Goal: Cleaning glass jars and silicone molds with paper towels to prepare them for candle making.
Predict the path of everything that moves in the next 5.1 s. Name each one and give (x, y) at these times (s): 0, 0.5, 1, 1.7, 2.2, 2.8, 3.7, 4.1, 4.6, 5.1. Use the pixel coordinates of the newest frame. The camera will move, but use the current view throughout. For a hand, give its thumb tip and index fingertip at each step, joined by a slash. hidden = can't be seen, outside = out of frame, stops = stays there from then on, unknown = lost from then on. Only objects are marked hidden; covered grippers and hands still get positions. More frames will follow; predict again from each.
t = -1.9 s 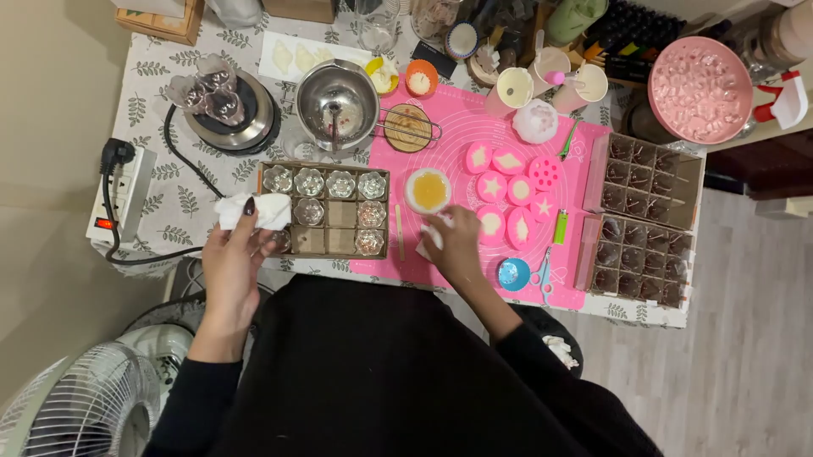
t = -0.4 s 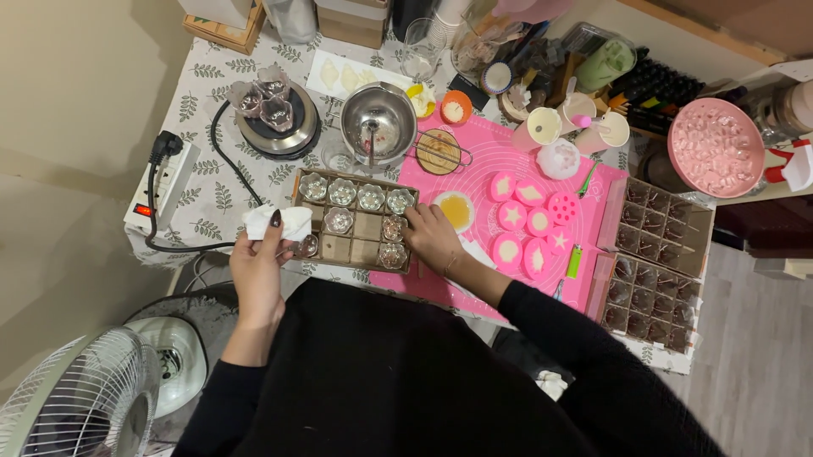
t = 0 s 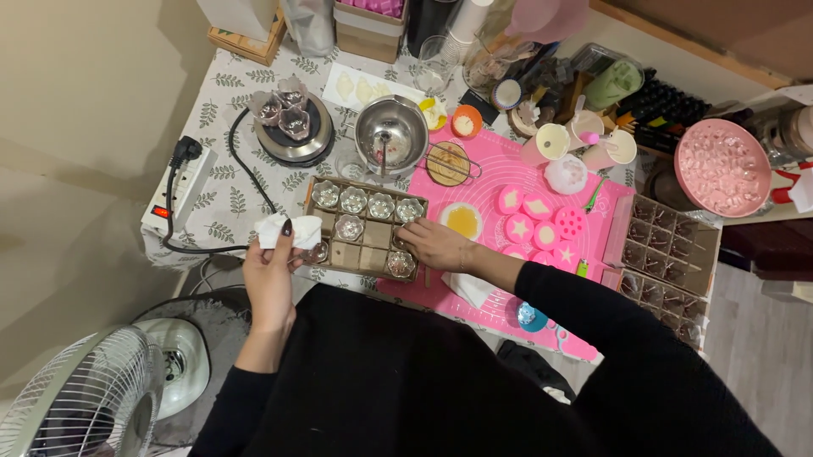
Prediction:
white paper towel: (288, 231) (325, 235) (367, 223) (356, 203) (350, 194) (362, 197) (394, 205) (398, 207) (378, 209) (370, 209)
white paper towel: (471, 288) (471, 288) (471, 288) (471, 288) (471, 288) (471, 288) (476, 268) (479, 262) (482, 200) (414, 221)
flower-shaped glass jar: (404, 237) (405, 235) (382, 214) (373, 197) (375, 194) (388, 198) (393, 198) (402, 205) (394, 214) (392, 211)
left hand: (285, 231)/(287, 230) (321, 235)/(320, 228) (356, 229)/(371, 230) (356, 215)/(370, 207) (357, 210)/(365, 189) (371, 213)/(375, 192) (381, 208)/(393, 201) (394, 212)/(405, 194) (390, 222)/(402, 204) (390, 233)/(397, 198)
right hand: (409, 250)/(407, 240) (421, 236)/(416, 225) (392, 231)/(390, 213) (385, 223)/(381, 208) (386, 223)/(406, 189) (407, 216)/(391, 202) (470, 285)/(500, 288) (492, 277)/(481, 269) (469, 217)/(453, 203) (453, 235)/(427, 221)

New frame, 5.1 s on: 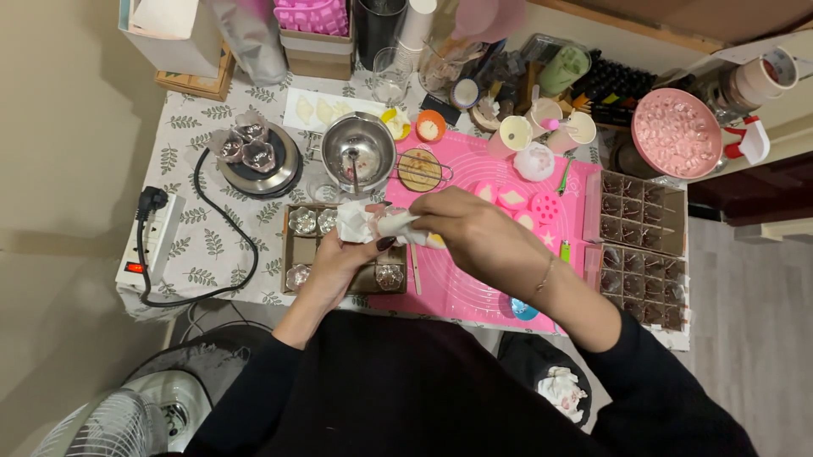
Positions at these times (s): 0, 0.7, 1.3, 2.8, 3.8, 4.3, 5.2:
white paper towel: (356, 222) (363, 222) (360, 202) (378, 178) (389, 196) (413, 218) (361, 253)
white paper towel: (406, 227) (390, 237) (420, 194) (423, 97) (439, 134) (468, 187) (417, 240)
flower-shaped glass jar: (377, 221) (379, 228) (381, 212) (386, 182) (397, 201) (421, 224) hidden
left hand: (379, 242)/(380, 207) (367, 237)/(373, 222) (376, 220)/(363, 197) (366, 189)/(367, 182) (378, 199)/(395, 199) (403, 230)/(414, 232) (358, 258)/(339, 264)
right hand: (441, 234)/(414, 225) (416, 257)/(397, 237) (407, 230)/(400, 214) (418, 203)/(402, 180) (424, 209)/(410, 193) (451, 233)/(436, 222) (395, 256)/(391, 253)

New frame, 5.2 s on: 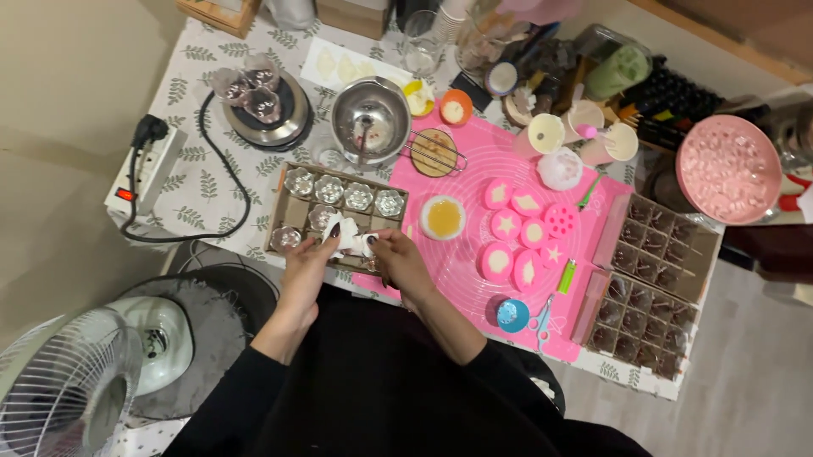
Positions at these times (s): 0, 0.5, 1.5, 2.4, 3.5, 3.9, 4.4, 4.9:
white paper towel: (340, 232) (331, 214) (273, 203) (429, 196) (261, 255) (227, 229) (221, 212) (243, 209)
white paper towel: (363, 244) (356, 226) (372, 223) (494, 218) (389, 231) (336, 225) (329, 229) (327, 225)
left hand: (333, 238)/(318, 237) (337, 221)/(322, 223) (262, 209)/(275, 209) (408, 207)/(415, 206) (257, 262)/(249, 240) (218, 235)/(222, 210) (207, 218)/(218, 197) (227, 214)/(238, 184)
right hand: (373, 244)/(371, 239) (367, 230)/(369, 228) (397, 225)/(397, 220) (516, 241)/(515, 243) (420, 231)/(412, 222) (352, 233)/(343, 227) (347, 242)/(336, 227) (334, 244)/(330, 225)

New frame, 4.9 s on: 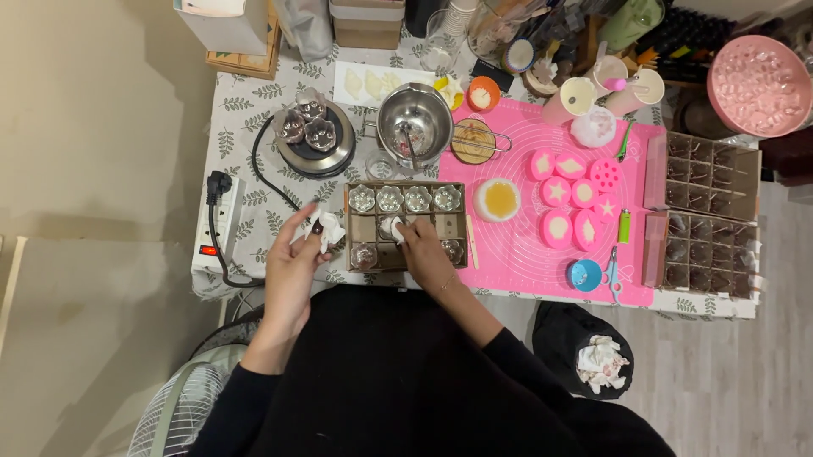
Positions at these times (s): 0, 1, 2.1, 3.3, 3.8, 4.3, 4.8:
white paper towel: (327, 228) (383, 230) (286, 218) (310, 229) (316, 228) (333, 209) (370, 212)
left hand: (316, 236)/(315, 206) (364, 222)/(381, 211) (282, 220)/(285, 210) (304, 232)/(311, 225) (313, 235)/(321, 226) (329, 229)/(332, 212) (374, 231)/(372, 231)
right hand: (404, 245)/(397, 227) (415, 212)/(409, 210) (401, 243)/(403, 219) (385, 247)/(395, 227) (389, 244)/(394, 229) (401, 250)/(399, 228) (408, 245)/(399, 232)

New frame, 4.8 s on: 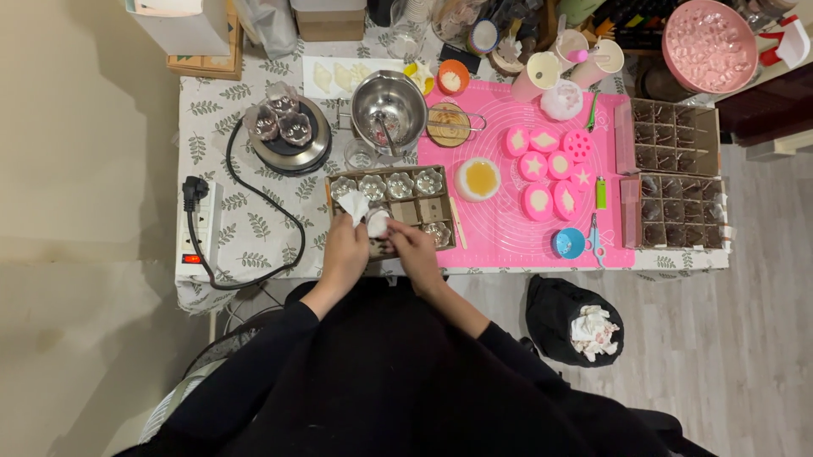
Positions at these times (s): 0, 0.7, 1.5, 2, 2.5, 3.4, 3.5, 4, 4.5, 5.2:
white paper towel: (353, 206) (356, 210) (361, 207) (368, 204) (374, 202) (378, 210) (378, 209) (380, 201) (370, 209) (380, 225)
white paper towel: (379, 223) (373, 216) (392, 213) (385, 215) (390, 215) (394, 216) (394, 216) (397, 206) (393, 212) (404, 222)
flower-shaped glass jar: (377, 222) (368, 221) (385, 213) (374, 210) (378, 208) (386, 213) (385, 211) (390, 203) hidden hidden
left hand: (360, 224)/(357, 225) (353, 219)/(360, 231) (358, 216)/(369, 221) (352, 208)/(364, 192) (357, 209)/(372, 193) (369, 224)/(377, 202) (375, 226)/(371, 191) (371, 214)/(379, 194) (371, 228)/(365, 192) (377, 245)/(373, 211)
right hand: (395, 234)/(385, 223) (368, 216)/(380, 217) (401, 216)/(397, 223) (387, 220)/(392, 214) (401, 242)/(381, 218) (399, 226)/(392, 213) (396, 218)/(389, 207) (397, 220)/(387, 202) (396, 215)/(386, 223) (403, 233)/(395, 237)

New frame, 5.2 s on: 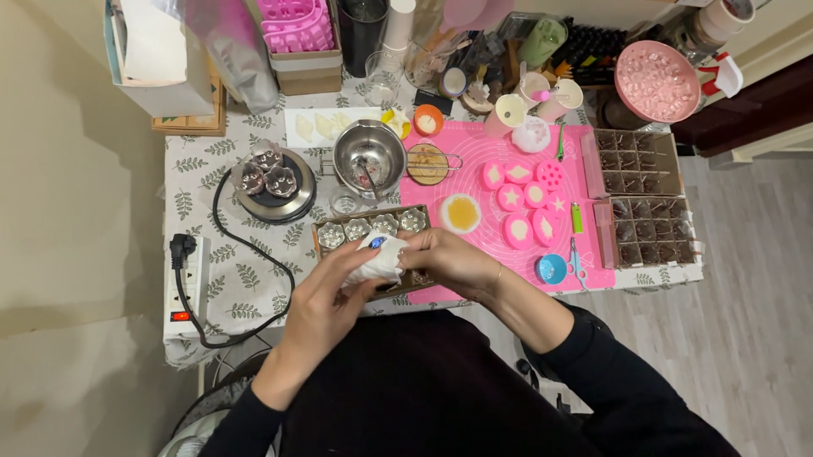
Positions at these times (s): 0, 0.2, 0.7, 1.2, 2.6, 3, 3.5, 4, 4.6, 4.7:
white paper towel: (375, 260) (373, 247) (371, 232) (365, 246) (358, 251) (361, 250) (378, 242) (377, 243) (381, 236) (376, 235)
white paper towel: (396, 255) (390, 250) (391, 244) (381, 248) (378, 250) (381, 249) (399, 241) (400, 233) (452, 226) (425, 232)
left hand: (373, 280)/(367, 248) (369, 265)/(362, 232) (360, 243)/(373, 220) (354, 261)/(367, 252) (351, 260)/(355, 246) (356, 259)/(365, 244) (373, 248)/(383, 237) (359, 240)/(381, 232) stops
right hand: (397, 266)/(389, 270) (397, 253)/(386, 265) (397, 252)/(384, 236) (393, 262)/(377, 251) (390, 258)/(372, 245) (386, 251)/(378, 245) (409, 238)/(393, 238) (417, 233)/(396, 232) (474, 228)/(451, 211) (452, 233)/(437, 221)

